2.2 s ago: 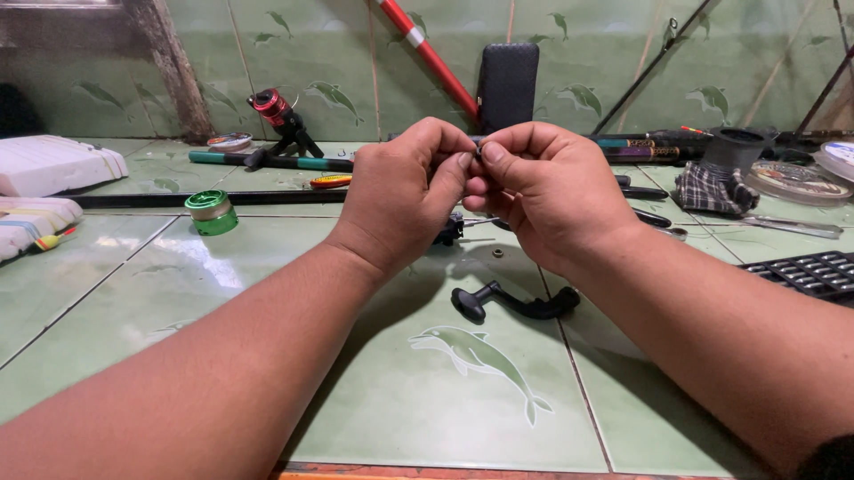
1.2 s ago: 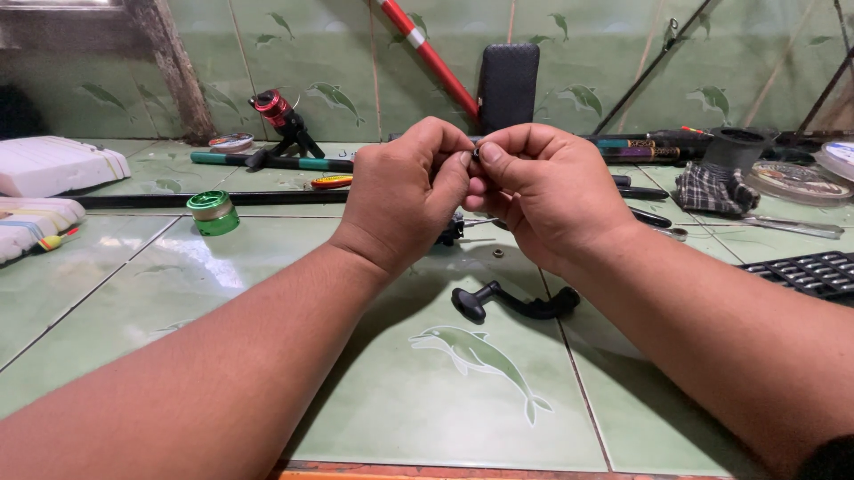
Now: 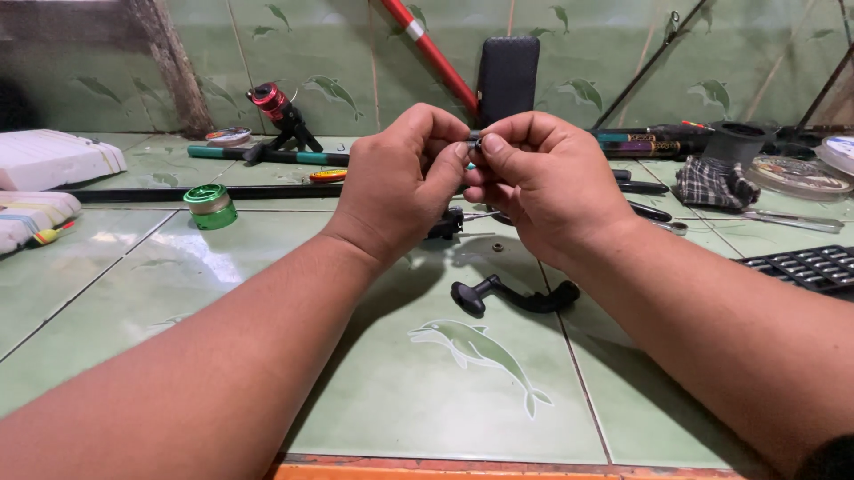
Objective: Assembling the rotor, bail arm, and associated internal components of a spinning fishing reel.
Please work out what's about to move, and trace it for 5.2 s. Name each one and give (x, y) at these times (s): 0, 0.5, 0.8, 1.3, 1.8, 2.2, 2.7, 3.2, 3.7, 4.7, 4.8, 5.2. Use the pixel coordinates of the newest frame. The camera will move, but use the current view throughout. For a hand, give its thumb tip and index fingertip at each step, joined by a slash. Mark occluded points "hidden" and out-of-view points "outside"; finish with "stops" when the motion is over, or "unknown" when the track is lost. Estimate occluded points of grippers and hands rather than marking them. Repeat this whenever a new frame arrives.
small dark ring bearing: (476, 141) (474, 147) (474, 150) (470, 147) (471, 142) (467, 156) (467, 158) (469, 158) stops
left hand: (455, 148)/(464, 138) (459, 147)/(468, 139) (456, 144)/(465, 147) (446, 140)/(454, 149) (452, 155)/(455, 140) (449, 153)/(459, 153) (453, 161)/(461, 163) (454, 157)/(465, 159) (459, 160)/(467, 155) (473, 164)/(479, 149) stops
right hand: (486, 134)/(484, 134) (481, 142)/(478, 136) (483, 142)/(475, 132) (470, 155)/(469, 142) (476, 144)/(469, 140) (473, 155)/(469, 156) (476, 160)/(470, 160) (472, 166)/(470, 160) (477, 158)/(473, 161) (481, 157)/(485, 166) stops

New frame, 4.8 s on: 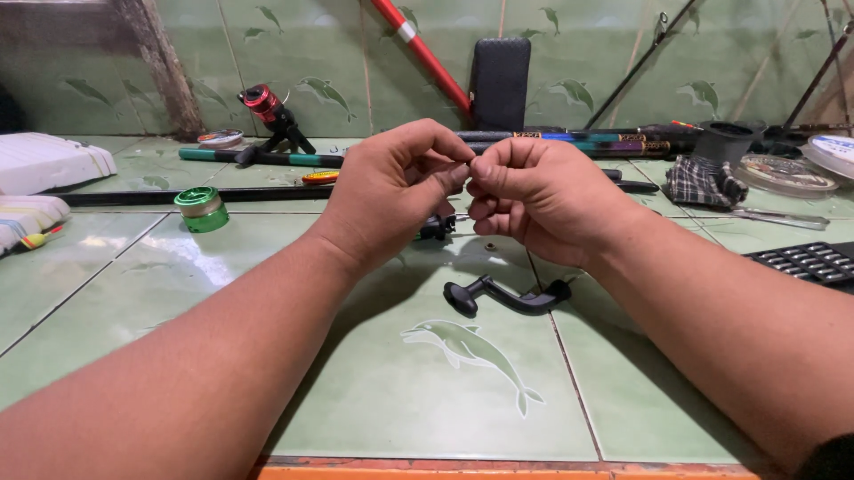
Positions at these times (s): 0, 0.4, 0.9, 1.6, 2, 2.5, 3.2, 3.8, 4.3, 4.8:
left hand: (467, 167)/(471, 154) (467, 168)/(473, 156) (458, 163)/(467, 153) (459, 162)/(465, 159) (463, 165)/(464, 160) (462, 163)/(465, 159) (459, 161)/(462, 162) (454, 163)/(457, 161) stops
right hand: (477, 162)/(482, 171) (476, 163)/(485, 174) (481, 158)/(483, 166) (476, 172)/(481, 152) (478, 162)/(476, 149) (476, 160)/(471, 147) (477, 167)/(472, 154) (481, 162)/(474, 141) (474, 163)/(475, 144) (471, 164)/(469, 149)

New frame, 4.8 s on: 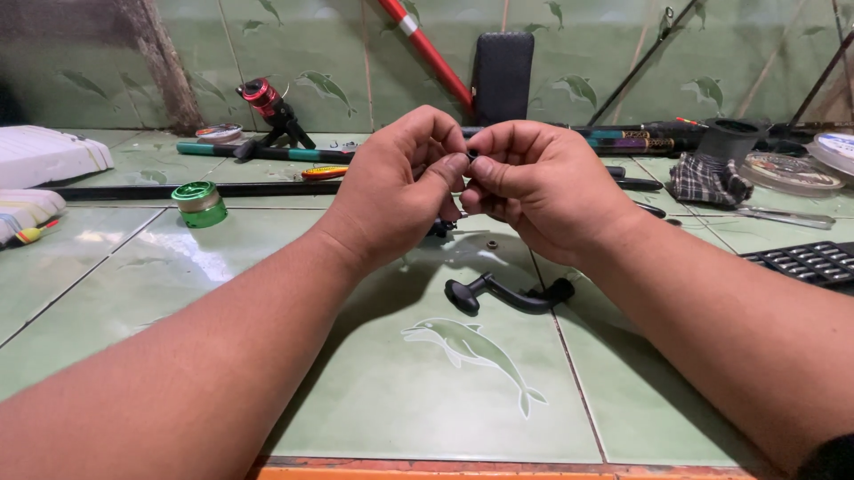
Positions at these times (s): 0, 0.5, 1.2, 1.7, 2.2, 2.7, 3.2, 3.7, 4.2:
small dark ring bearing: (471, 156) (475, 158) (476, 168) (480, 158) (487, 157) (484, 164) (502, 125) (489, 130) (468, 153)
black reel body with shaft: (440, 229) (440, 229) (440, 229) (440, 229) (440, 229) (431, 219) (424, 173) (430, 168) (435, 170)
left hand: (457, 153)/(466, 153) (462, 155)/(463, 151) (466, 165)/(449, 156) (462, 163)/(457, 152) (435, 207)/(429, 183) (454, 245)/(452, 211) (453, 200)/(442, 158) (460, 195)/(448, 148) (463, 198)/(455, 149)
right hand: (475, 159)/(473, 144) (476, 161)/(477, 144) (477, 173)/(475, 154) (488, 162)/(483, 145) (493, 160)/(491, 141) (492, 173)/(484, 152) (506, 141)/(499, 124) (499, 145)/(487, 126) (484, 161)/(469, 143)

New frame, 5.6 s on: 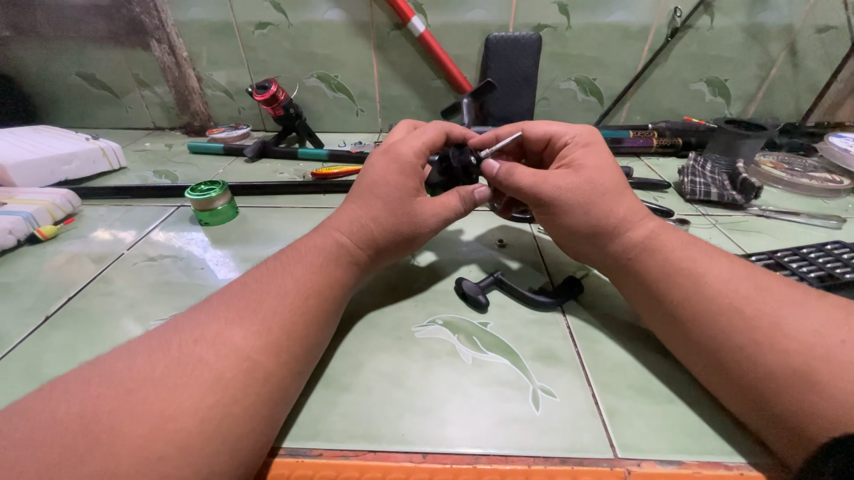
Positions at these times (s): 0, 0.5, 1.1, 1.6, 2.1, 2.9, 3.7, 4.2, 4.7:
black reel body with shaft: (452, 168) (453, 166) (457, 150) (457, 148) (420, 144) (396, 137) (420, 151) (433, 165) (442, 183)
black rotor with bail arm: (519, 213) (519, 213) (519, 213) (519, 213) (519, 213) (519, 192) (550, 108) (538, 77) (518, 79)
left hand: (478, 195)/(476, 144) (477, 197)/(472, 140) (463, 170)/(472, 134) (458, 160)/(460, 126) (413, 126)/(420, 110) (368, 101)/(393, 105) (414, 114)/(424, 131) (446, 141)/(446, 143) (441, 161)/(465, 156)
right hand: (493, 168)/(476, 151) (494, 167)/(475, 144) (515, 145)/(503, 121) (527, 141)/(531, 104) (551, 149)/(545, 145) (536, 207)/(528, 184) (570, 107)/(575, 93) (567, 78)/(574, 66) (539, 104)/(538, 77)

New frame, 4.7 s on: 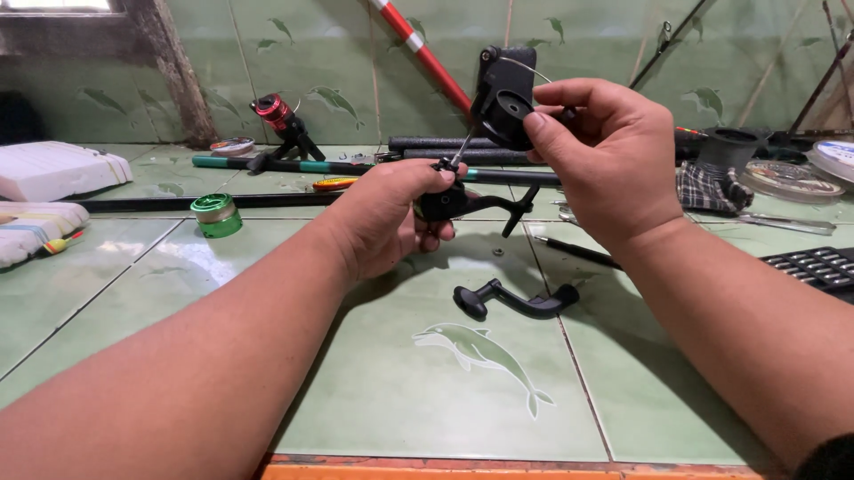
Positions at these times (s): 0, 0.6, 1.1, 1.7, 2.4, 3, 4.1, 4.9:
black reel body with shaft: (443, 200) (438, 200) (437, 199) (427, 193) (440, 199) (446, 203) (453, 207) (432, 187)
black rotor with bail arm: (508, 115) (505, 108) (559, 97) (530, 118) (502, 137) (483, 167) (474, 175) (455, 154)
left hand: (442, 178)/(466, 173) (435, 187)/(465, 173) (436, 180)/(460, 172) (439, 156)/(442, 165) (454, 164)/(456, 171) (465, 165)/(469, 169) (473, 157)/(477, 172) (444, 146)/(442, 162)
right hand: (536, 125)/(534, 100) (526, 131)/(529, 95) (597, 106)/(567, 116) (567, 122)/(556, 142) (525, 143)/(527, 138) (503, 168)/(504, 162) (491, 177)/(495, 170) (489, 197)/(486, 180)

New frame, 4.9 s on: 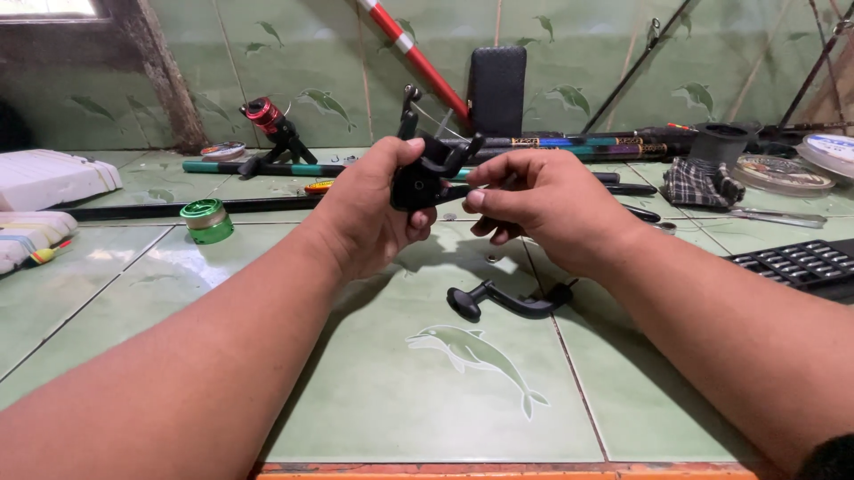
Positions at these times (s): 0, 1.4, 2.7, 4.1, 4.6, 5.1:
black reel body with shaft: (416, 188) (422, 186) (421, 192) (417, 197) (418, 198) (395, 193)
black rotor with bail arm: (438, 155) (434, 141) (412, 144) (425, 153) (428, 154) (397, 156)
left hand: (426, 146)/(426, 163) (407, 135)/(436, 159) (448, 149)/(430, 156) (413, 155)/(433, 168) (431, 159)/(434, 165) (414, 164)/(401, 160)
right hand: (474, 197)/(471, 179) (483, 175)/(481, 162) (477, 173)/(475, 163) (483, 177)/(479, 162) (482, 181)/(478, 165) (507, 164)/(505, 161)

